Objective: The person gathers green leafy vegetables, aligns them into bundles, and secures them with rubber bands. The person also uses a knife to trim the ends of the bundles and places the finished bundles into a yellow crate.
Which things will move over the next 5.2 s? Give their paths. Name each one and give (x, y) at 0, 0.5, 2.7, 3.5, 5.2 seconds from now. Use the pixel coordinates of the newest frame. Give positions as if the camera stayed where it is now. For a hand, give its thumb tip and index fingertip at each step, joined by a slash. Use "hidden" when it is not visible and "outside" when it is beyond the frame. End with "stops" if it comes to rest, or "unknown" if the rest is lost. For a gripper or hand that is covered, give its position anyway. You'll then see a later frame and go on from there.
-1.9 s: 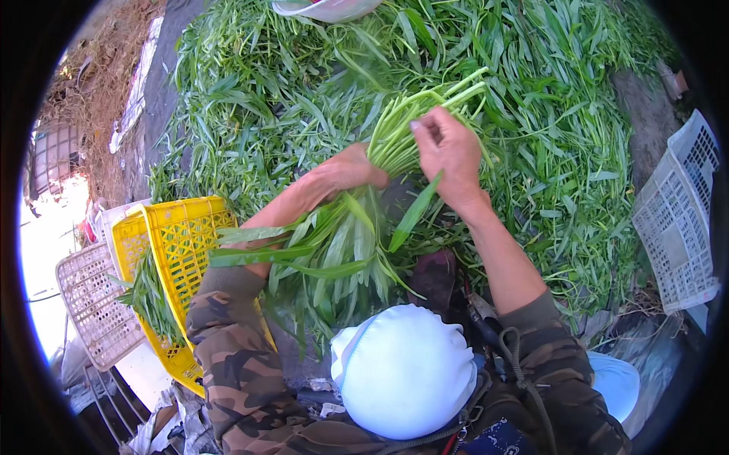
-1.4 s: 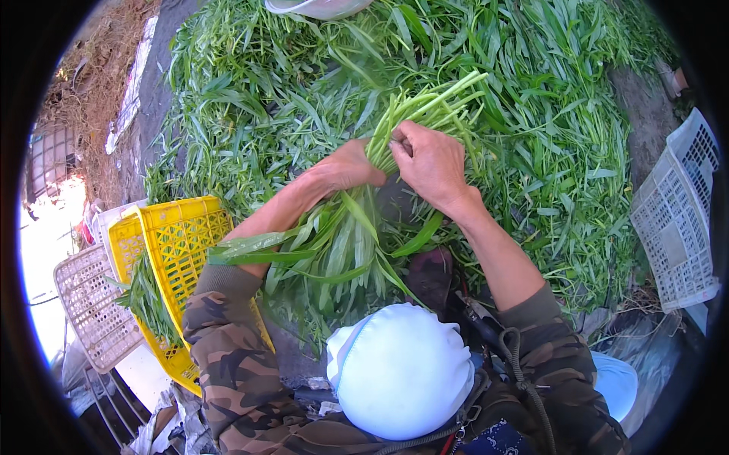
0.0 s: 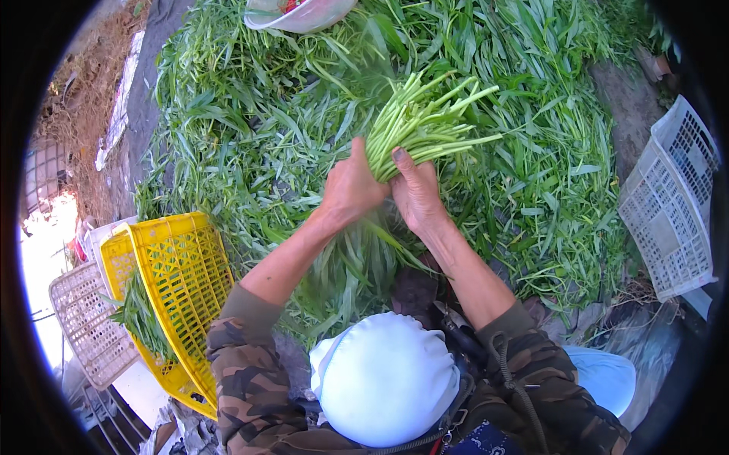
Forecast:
bunch of water spinach: (376, 176) (387, 177) (380, 182) (361, 165) (360, 186)
knife with yellow handle: hidden hidden hidden (600, 249) (495, 192)
left hand: (386, 181)/(361, 147) (390, 184)/(370, 152) (388, 192)/(376, 157) (369, 177)/(372, 146) (364, 190)/(354, 168)
right hand: (398, 147)/(394, 131) (406, 144)/(406, 129) (391, 156)/(388, 145) (600, 267)/(598, 264) (525, 255)/(523, 245)

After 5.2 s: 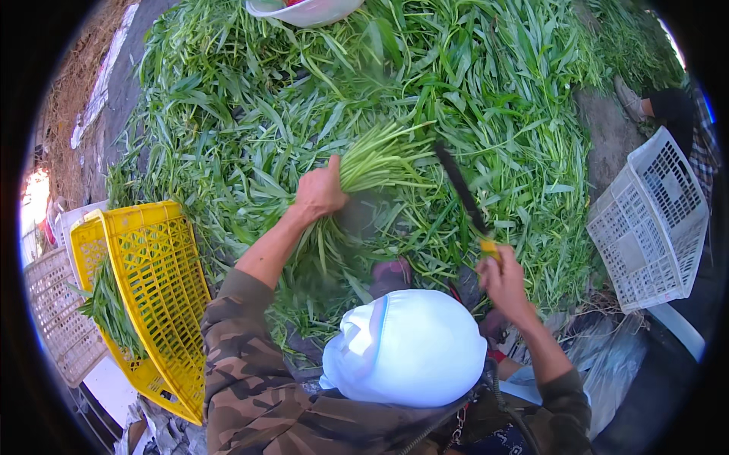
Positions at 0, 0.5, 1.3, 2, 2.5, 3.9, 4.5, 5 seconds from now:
bunch of water spinach: (336, 188) (324, 189) (326, 190) (322, 194) (325, 195) (286, 196) (318, 185) (311, 185)
knife with yellow handle: (469, 205) (391, 158) (377, 175) (376, 182) (379, 183) (406, 182) (387, 188) (379, 193)
left hand: (340, 192)/(331, 169) (330, 192)/(318, 167) (330, 191)/(320, 171) (332, 197)/(323, 171) (336, 187)/(322, 171) (299, 180)/(287, 147) (328, 179)/(316, 152) (321, 173)/(307, 144)
right hand: (494, 265)/(493, 256) (403, 201)/(400, 199) (393, 214)/(398, 213) (390, 209)/(394, 214) (390, 207)/(394, 216) (417, 222)/(420, 223) (402, 222)/(406, 228) (399, 225)/(400, 233)

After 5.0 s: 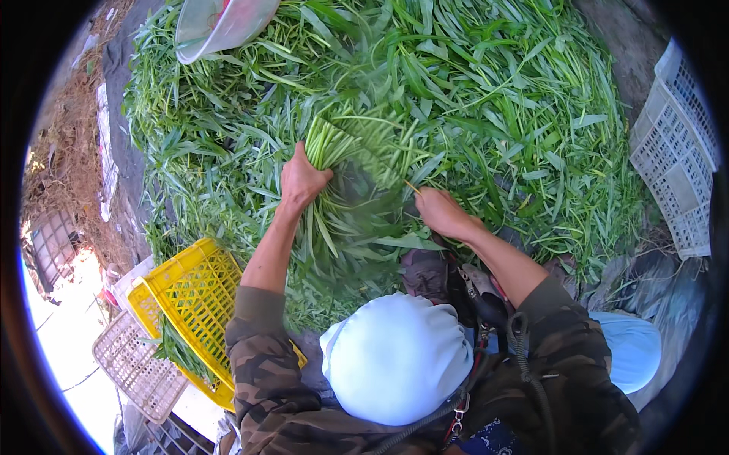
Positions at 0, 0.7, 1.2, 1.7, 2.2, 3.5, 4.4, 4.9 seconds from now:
bunch of water spinach: (321, 184) (274, 206) (358, 173) (389, 177) (403, 196) (402, 215) (305, 209) (224, 253)
knife with yellow handle: (393, 171) hidden hidden hidden hidden hidden (433, 212) (429, 162)
left hand: (326, 171)/(304, 147) (281, 189)/(262, 142) (381, 172)/(318, 142) (408, 200)/(321, 135) (421, 227)/(314, 126) (430, 227)/(350, 159) (352, 208)/(326, 171) (240, 257)/(228, 213)
right hand: (422, 199)/(427, 206) (381, 210)/(387, 142) (326, 215)/(320, 141) (350, 228)/(335, 138) (370, 224)/(356, 166) (362, 291)/(369, 176) (313, 294)/(315, 161) (447, 185)/(459, 181)

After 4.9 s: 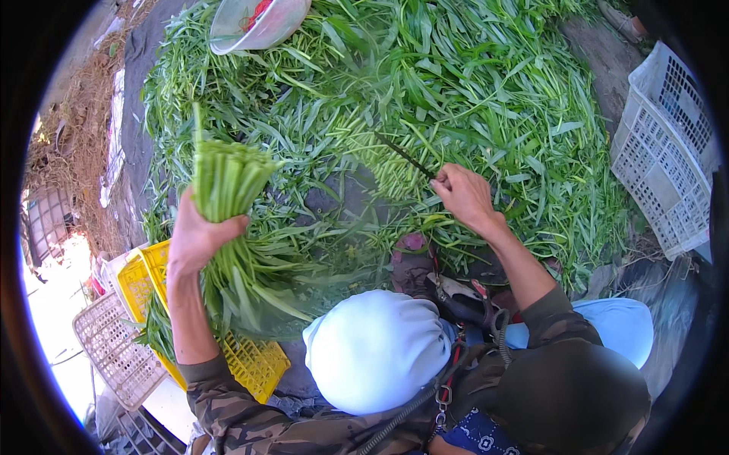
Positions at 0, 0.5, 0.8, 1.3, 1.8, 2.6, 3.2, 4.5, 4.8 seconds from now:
bunch of water spinach: (230, 216) (341, 178) (347, 182) (347, 187) (348, 187) (349, 190) (348, 193) (275, 160) (349, 147)
knife with yellow handle: (419, 167) (439, 163) (422, 154) (413, 167) (416, 170) (419, 175) (407, 188) (427, 173) (431, 197)
left hand: (245, 220)/(239, 182) (359, 170)/(342, 146) (361, 178)/(346, 154) (363, 183)/(348, 156) (361, 181)/(350, 158) (362, 183)/(349, 160) (361, 188)/(348, 160) (298, 164)/(284, 108) (382, 165)/(362, 101)
right hand: (434, 186)/(445, 182) (459, 196)/(467, 194) (449, 188)/(451, 181) (441, 192)/(443, 189) (443, 191)/(445, 187) (445, 200)/(448, 198) (434, 212)/(432, 205) (460, 194)/(465, 184) (391, 170)/(405, 42)

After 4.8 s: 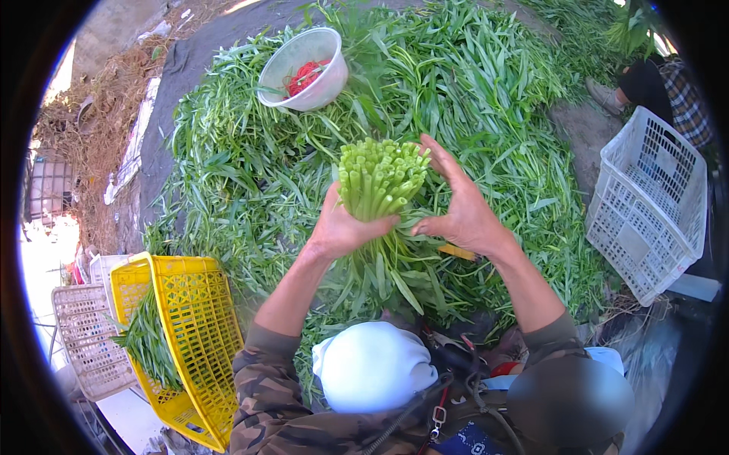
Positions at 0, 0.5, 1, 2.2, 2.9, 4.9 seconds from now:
bunch of water spinach: (376, 207) (420, 217) (430, 213) (428, 228) (419, 218) (285, 216)
left hand: (399, 224)/(390, 174) (435, 228)/(414, 174) (445, 219)/(427, 176) (439, 240)/(421, 195) (439, 225)/(406, 178) (293, 210)/(289, 194)
right hand: (405, 228)/(427, 135) (397, 245)/(413, 148) (406, 222)/(415, 158) (475, 145)/(483, 150) (390, 230)/(393, 172) (326, 66)/(329, 64)

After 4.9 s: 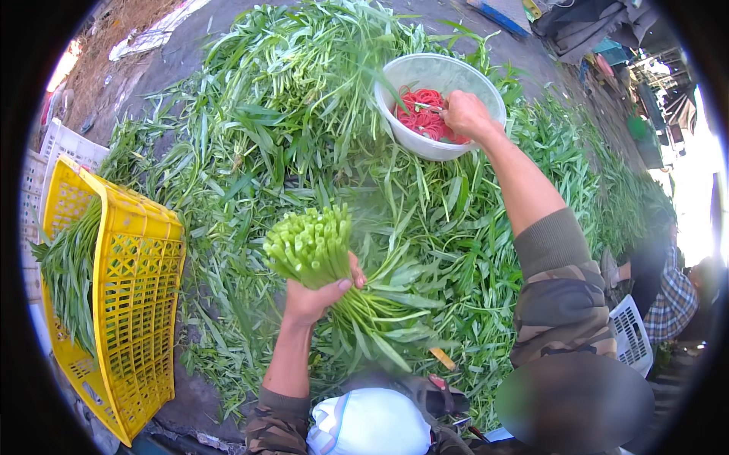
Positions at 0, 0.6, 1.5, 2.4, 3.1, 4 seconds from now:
bunch of water spinach: (333, 279) (347, 275) (446, 355) (476, 379) (454, 332) (426, 347)
red rubber band: hidden (451, 99) (522, 335) (481, 378) (513, 312) (473, 345)
left hand: (349, 280)/(348, 251) (360, 287)/(364, 251) (445, 380)/(471, 333) (460, 395)/(491, 362) (474, 329)/(473, 300) (454, 352)/(470, 324)
right hand: (446, 111)/(447, 109) (459, 100)/(460, 95) (561, 321)/(552, 335) (489, 394)/(479, 344) (578, 323)/(584, 305) (484, 376)/(494, 310)

